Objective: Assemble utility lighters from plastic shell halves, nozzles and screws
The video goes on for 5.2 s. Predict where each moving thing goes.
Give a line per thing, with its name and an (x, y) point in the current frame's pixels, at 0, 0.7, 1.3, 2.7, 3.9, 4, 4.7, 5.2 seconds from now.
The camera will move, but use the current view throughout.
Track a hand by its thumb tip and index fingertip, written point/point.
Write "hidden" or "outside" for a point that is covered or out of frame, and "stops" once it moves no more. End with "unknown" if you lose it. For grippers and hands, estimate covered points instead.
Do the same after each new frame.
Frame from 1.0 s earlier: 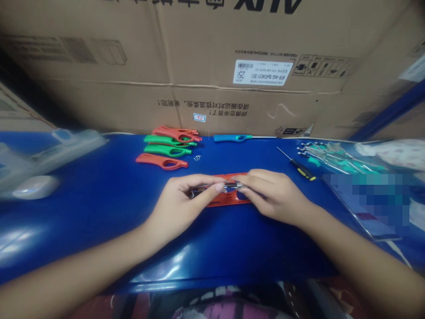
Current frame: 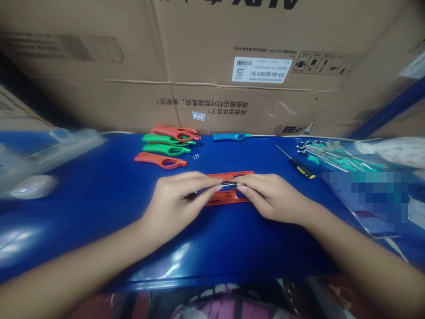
metal lighter nozzle with wires: (235, 183) (235, 187) (233, 193) (233, 196) (233, 189) (232, 189) (238, 193) (249, 188)
left hand: (218, 189)/(224, 188) (218, 189)/(224, 188) (224, 195)/(230, 191) (225, 200)/(231, 196) (229, 198)/(235, 196) (230, 200)/(238, 196) (231, 208)/(236, 191) (223, 201)/(226, 184)
right hand: (241, 189)/(232, 186) (240, 192)/(231, 196) (234, 200)/(234, 199) (234, 204)/(232, 198) (237, 191)/(238, 195) (238, 190)/(239, 193) (239, 197)/(244, 200) (245, 191)/(261, 196)

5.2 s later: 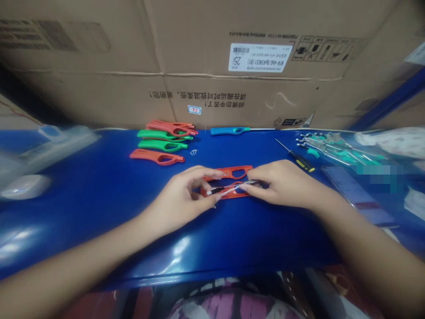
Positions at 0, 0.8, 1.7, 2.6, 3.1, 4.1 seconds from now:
metal lighter nozzle with wires: (247, 183) (261, 187) (261, 193) (259, 196) (256, 197) (252, 195)
left hand: (221, 196)/(224, 179) (225, 190)/(232, 187) (224, 194)/(228, 191) stops
right hand: (243, 186)/(260, 190) (256, 191)/(267, 192) (261, 196)/(268, 202) (263, 194)/(268, 201) (272, 198)/(267, 204) (247, 197)/(258, 196)

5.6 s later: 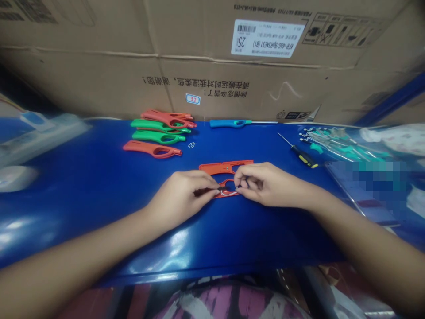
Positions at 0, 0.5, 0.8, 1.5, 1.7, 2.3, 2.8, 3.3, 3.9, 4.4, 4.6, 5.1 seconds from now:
left hand: (218, 191)/(223, 192) (219, 191)/(223, 191) (218, 191)/(222, 191) (220, 193)/(224, 194) (219, 193)/(224, 194) (219, 195)/(225, 196) (219, 193)/(225, 194) (220, 191)/(224, 193) (216, 195)/(220, 193) (212, 197)/(224, 182) (216, 201)/(224, 186) (213, 198)/(230, 196)

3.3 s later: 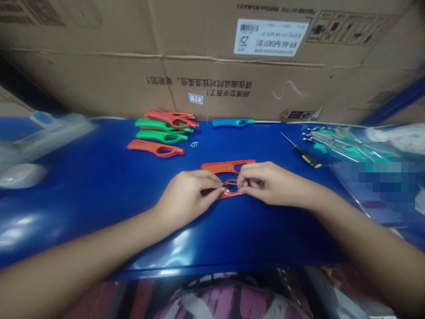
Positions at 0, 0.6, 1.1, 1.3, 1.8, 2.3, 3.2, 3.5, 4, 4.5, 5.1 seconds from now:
left hand: (222, 189)/(226, 192) (218, 194)/(222, 192) (215, 196)/(226, 181) (218, 199)/(226, 185) (215, 197)/(232, 195) (215, 197)/(233, 201) (217, 197)/(231, 195) (214, 198)/(238, 197) (212, 198)/(242, 196) (212, 199)/(242, 201) (213, 197)/(239, 199)
right hand: (243, 191)/(242, 193) (244, 190)/(244, 192) (240, 185)/(239, 190) (239, 184)/(238, 189) (250, 188)/(247, 193) (252, 190)/(249, 195) (240, 189)/(241, 192) (250, 190)/(246, 194) (249, 190)/(243, 195) (248, 194)/(242, 200) (249, 194)/(247, 198)

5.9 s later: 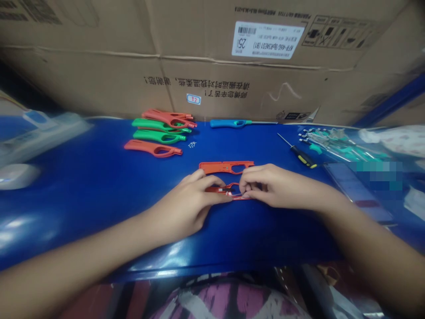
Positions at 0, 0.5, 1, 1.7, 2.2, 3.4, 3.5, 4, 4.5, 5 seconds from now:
metal lighter nozzle with wires: (243, 197) (243, 196) (245, 196) (276, 192) (276, 192) hidden hidden hidden hidden hidden
small green plastic trigger: hidden hidden hidden hidden hidden (232, 183) (231, 183) (227, 188) stops
left hand: (210, 199)/(236, 200) (211, 199)/(236, 201) (214, 198)/(235, 200) (221, 202)/(232, 194) (216, 199)/(237, 196) (210, 197)/(221, 189) (213, 197)/(222, 188) (214, 197)/(222, 188) (215, 199)/(221, 190) (214, 197)/(229, 183)
right hand: (250, 192)/(246, 199) (250, 195)/(247, 199) (254, 193)/(250, 199) (301, 144)/(299, 130) unknown

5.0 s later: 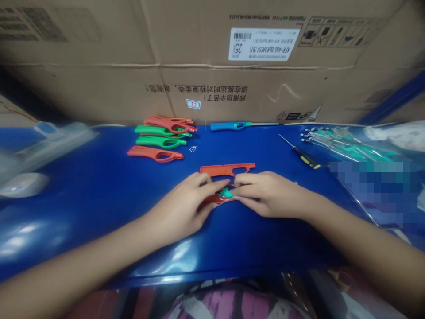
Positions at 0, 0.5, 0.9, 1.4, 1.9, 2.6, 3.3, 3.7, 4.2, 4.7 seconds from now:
orange lighter shell half: (216, 198) (219, 196) (219, 196) (219, 200) (218, 201) (218, 197) (221, 190) stops
small green plastic trigger: (226, 192) (231, 196) (230, 195) (229, 198) (230, 204) (229, 197) (231, 189) stops
left hand: (215, 201)/(230, 186) (219, 203)/(232, 194) (220, 199)/(232, 193) (226, 194)/(229, 188) (227, 202)/(228, 198) (226, 195)/(227, 187) (220, 199)/(230, 196) (220, 198)/(233, 197) (220, 198)/(236, 197) (218, 197)/(237, 198)
right hand: (239, 197)/(238, 201) (241, 198)/(241, 197) (244, 198)/(244, 197) (240, 201)/(249, 198) (239, 206)/(245, 202) (241, 200)/(246, 197) (250, 191)/(244, 193) (247, 195)/(244, 199) (245, 195)/(243, 197) (249, 195)/(243, 197)

